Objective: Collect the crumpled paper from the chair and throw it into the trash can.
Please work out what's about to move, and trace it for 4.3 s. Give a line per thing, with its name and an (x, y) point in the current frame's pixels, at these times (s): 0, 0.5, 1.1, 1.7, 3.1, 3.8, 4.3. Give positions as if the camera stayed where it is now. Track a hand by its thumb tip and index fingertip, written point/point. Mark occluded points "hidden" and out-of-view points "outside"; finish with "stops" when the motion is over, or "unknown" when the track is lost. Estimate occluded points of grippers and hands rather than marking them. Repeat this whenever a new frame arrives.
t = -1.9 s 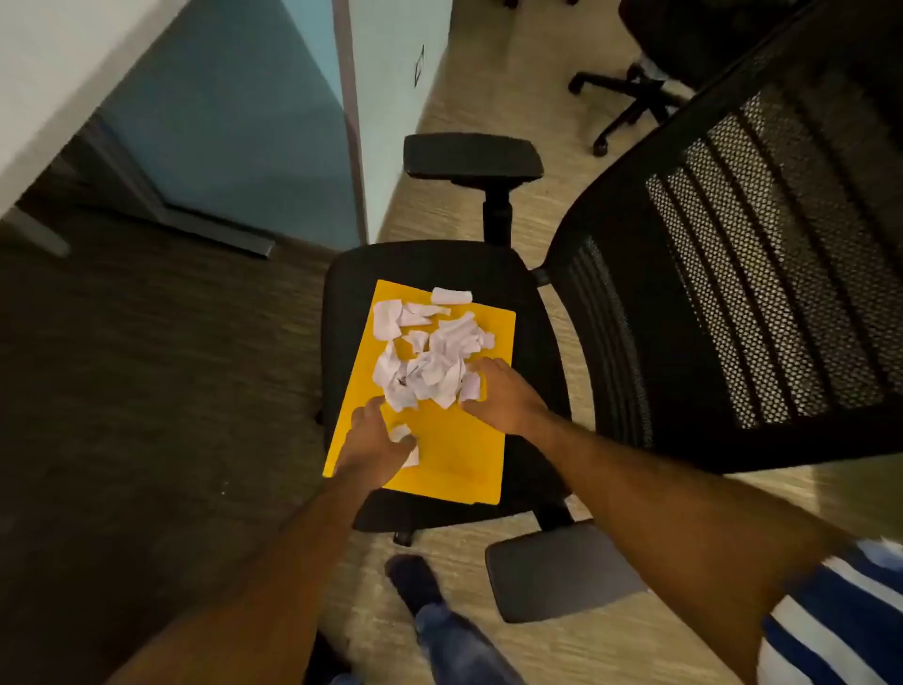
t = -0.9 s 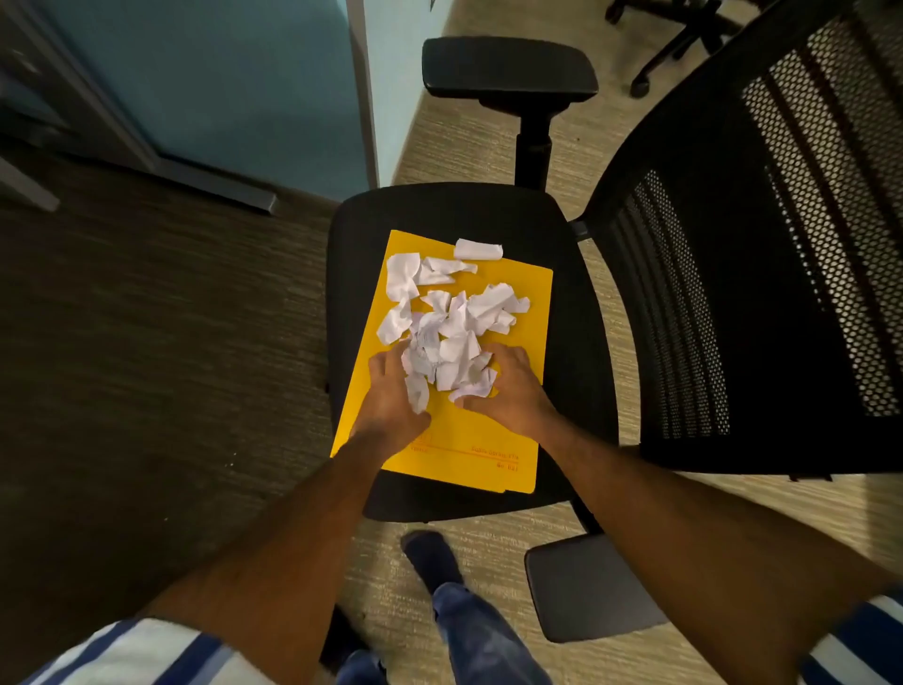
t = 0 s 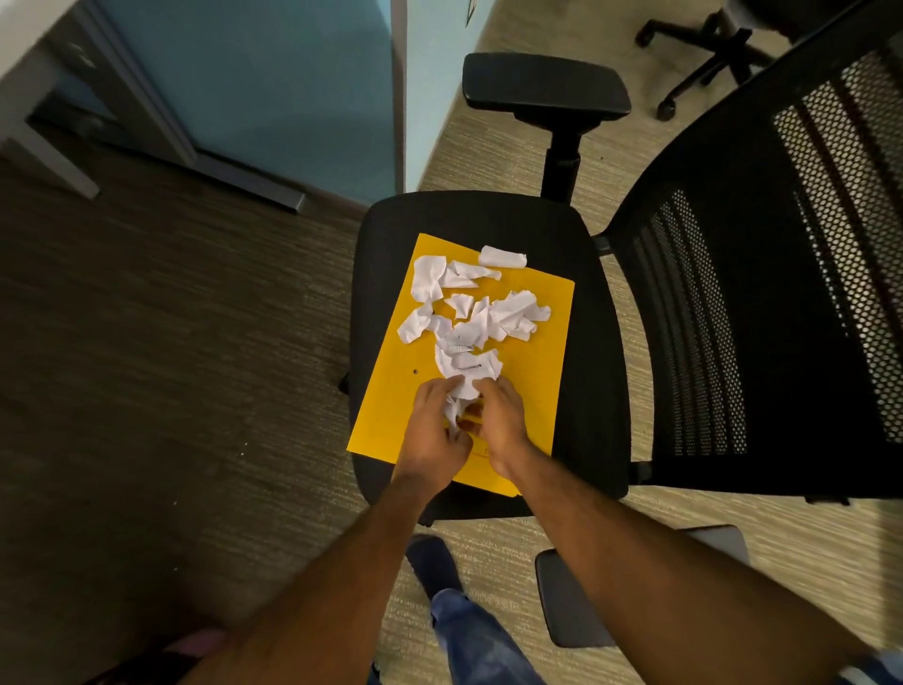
bunch of crumpled white paper: (466, 379) (469, 379) (451, 388) (293, 486) outside stops
left hand: (458, 434)/(458, 378) (455, 405)/(459, 387) (435, 398)/(440, 394) (224, 546)/(225, 534) outside outside (221, 574)/(219, 560)
right hand: (475, 385)/(464, 375) (469, 398)/(465, 379) (439, 408)/(438, 399) (227, 565)/(218, 554) outside outside (298, 534)/(299, 526)

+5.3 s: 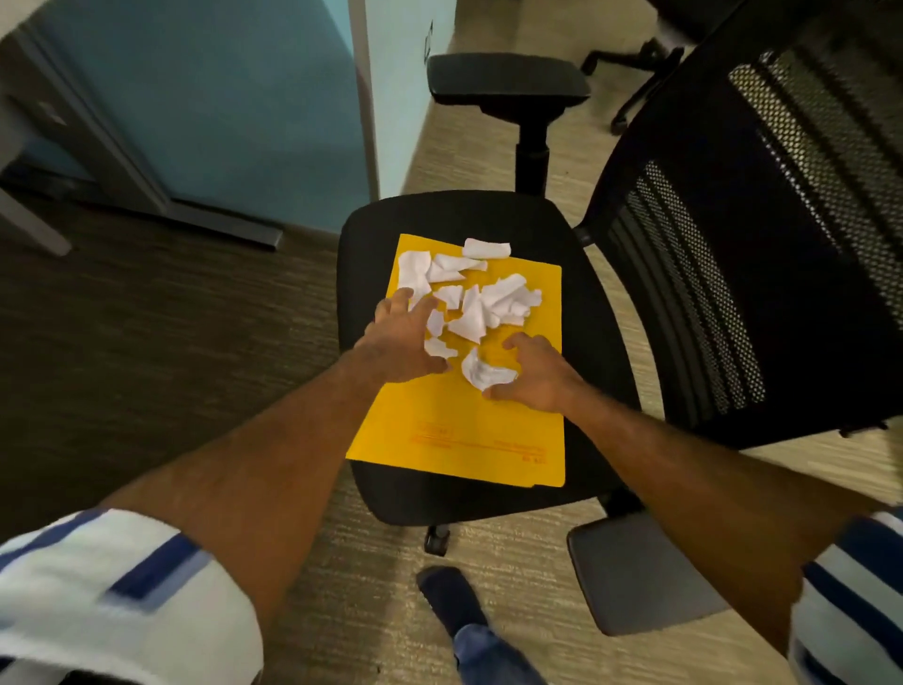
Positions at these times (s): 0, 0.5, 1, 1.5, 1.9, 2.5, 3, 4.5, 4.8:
bunch of crumpled white paper: (442, 339) (464, 380) (451, 394) (351, 436) (167, 593) outside outside hidden hidden
left hand: (450, 367)/(438, 301) (453, 402)/(458, 363) (454, 420)/(429, 361) (353, 463)/(343, 424) (180, 581)/(178, 571) outside outside (259, 524)/(248, 506) (391, 411)/(357, 377)
right hand: (484, 396)/(503, 347) (458, 409)/(470, 356) (447, 420)/(448, 389) (348, 475)/(341, 437) (191, 635)/(173, 582) outside outside (341, 474)/(337, 450) (453, 372)/(461, 329)

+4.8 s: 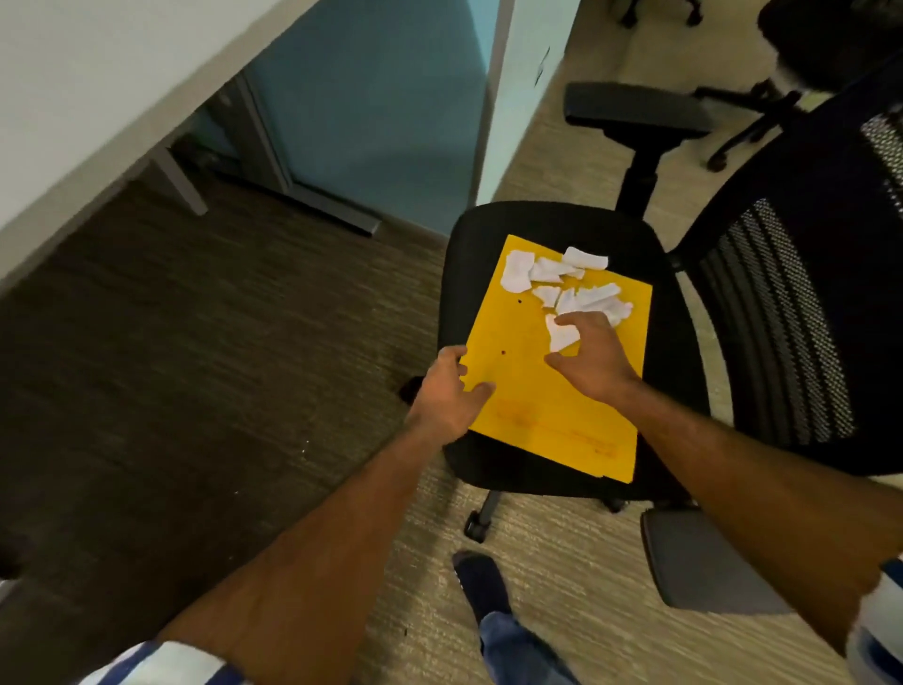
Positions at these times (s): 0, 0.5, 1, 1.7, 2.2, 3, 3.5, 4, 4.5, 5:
bunch of crumpled white paper: (590, 306) (580, 310) (563, 331) (538, 361) (416, 414) (223, 657) outside outside outside hidden
left hand: (492, 381)/(462, 349) (572, 340)/(540, 306) (571, 332)/(536, 312) (541, 356)/(540, 339) (392, 425)/(389, 409) outside outside outside (194, 665)/(195, 673) (361, 440)/(360, 442)
right hand: (546, 360)/(557, 324) (590, 301)/(616, 269) (574, 328)/(580, 311) (549, 362)/(544, 339) (407, 427)/(394, 408) outside outside outside (275, 628)/(280, 617) (405, 455)/(400, 440)

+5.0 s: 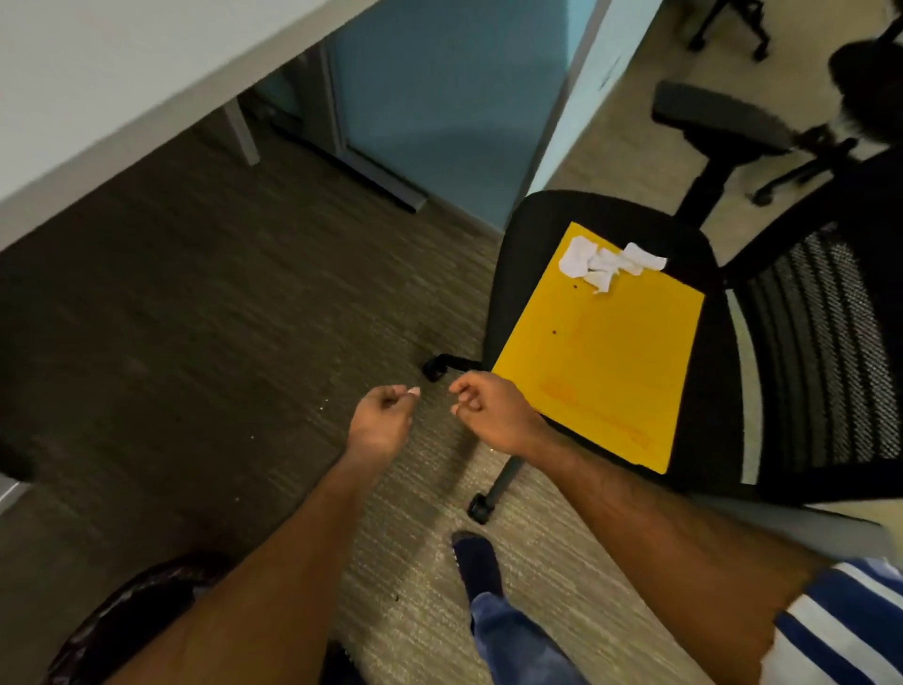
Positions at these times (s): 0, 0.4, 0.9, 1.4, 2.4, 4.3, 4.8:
bunch of crumpled white paper: (604, 261) (604, 261) (603, 263) (595, 278) (601, 310) (162, 683) (172, 656)
left hand: (413, 390)/(409, 393) (525, 338)/(507, 311) (606, 301)/(592, 240) (598, 310)/(599, 250) (620, 273)/(621, 278) outside outside
right hand: (455, 410)/(451, 396) (574, 340)/(578, 310) (615, 298)/(648, 245) (606, 298)/(618, 258) (608, 288)/(599, 289) outside outside/(152, 676)

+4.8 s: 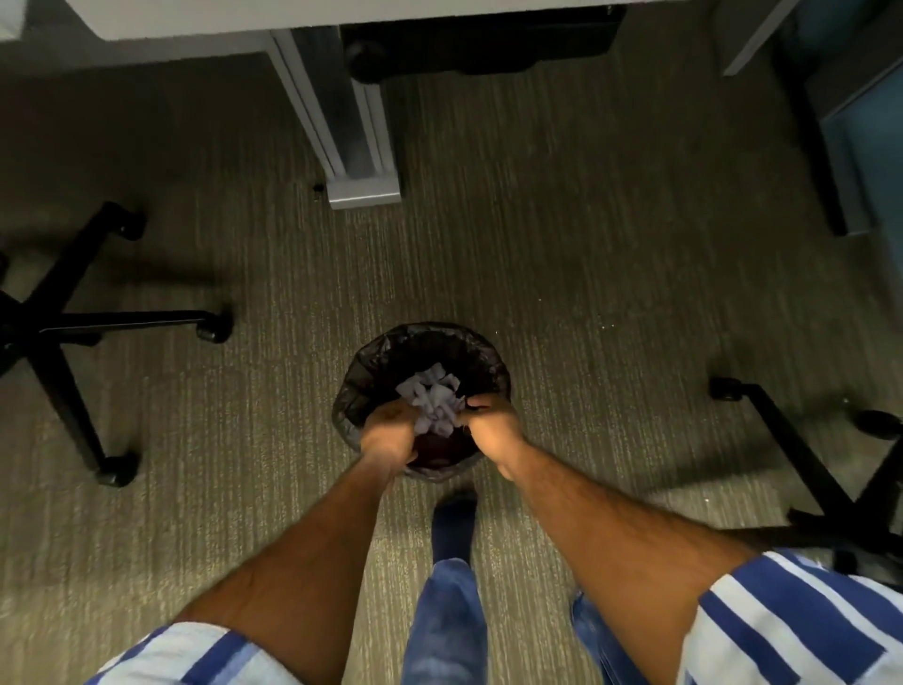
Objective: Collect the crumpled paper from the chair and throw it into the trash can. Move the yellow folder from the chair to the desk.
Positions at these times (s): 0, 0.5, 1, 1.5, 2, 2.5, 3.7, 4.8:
left hand: (417, 409)/(417, 405) (560, 402)/(555, 389) (851, 437)/(847, 411) outside outside outside outside outside
right hand: (460, 419)/(466, 405) (620, 429)/(621, 420) outside outside outside outside outside outside

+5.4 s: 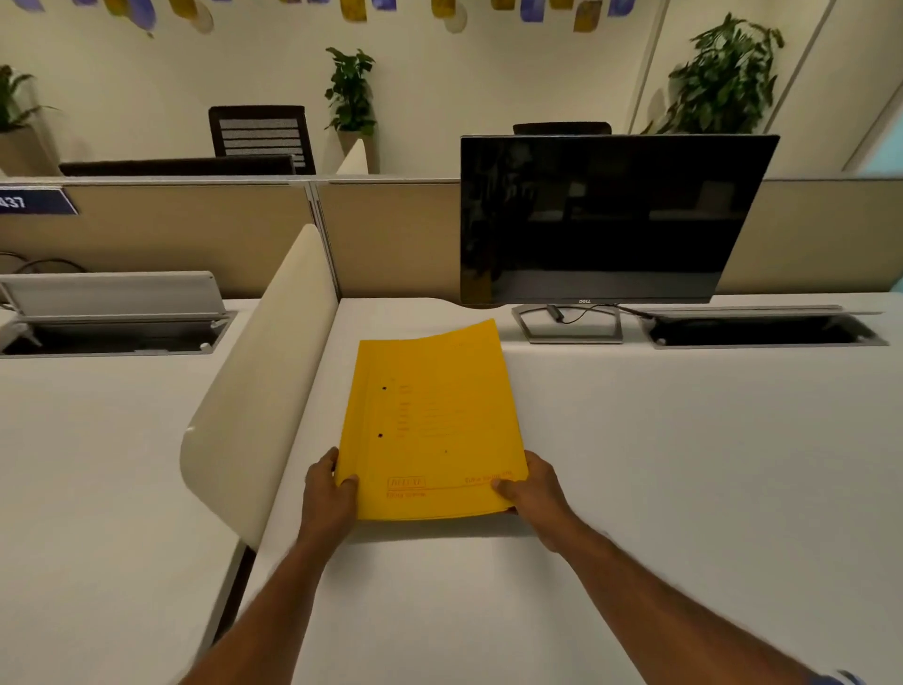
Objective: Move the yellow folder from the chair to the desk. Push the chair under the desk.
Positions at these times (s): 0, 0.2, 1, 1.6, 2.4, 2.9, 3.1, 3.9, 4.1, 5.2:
yellow folder: (432, 424) (428, 398) (414, 387) (434, 399) (434, 399) (434, 399) hidden hidden hidden hidden
left hand: (350, 478)/(346, 456) (353, 441)/(338, 420) (378, 453)/(352, 425) (417, 510)/(404, 475) outside outside outside unknown
right hand: (491, 479)/(500, 454) (484, 446)/(492, 423) (463, 454)/(471, 420) (539, 522)/(549, 478) outside outside unknown

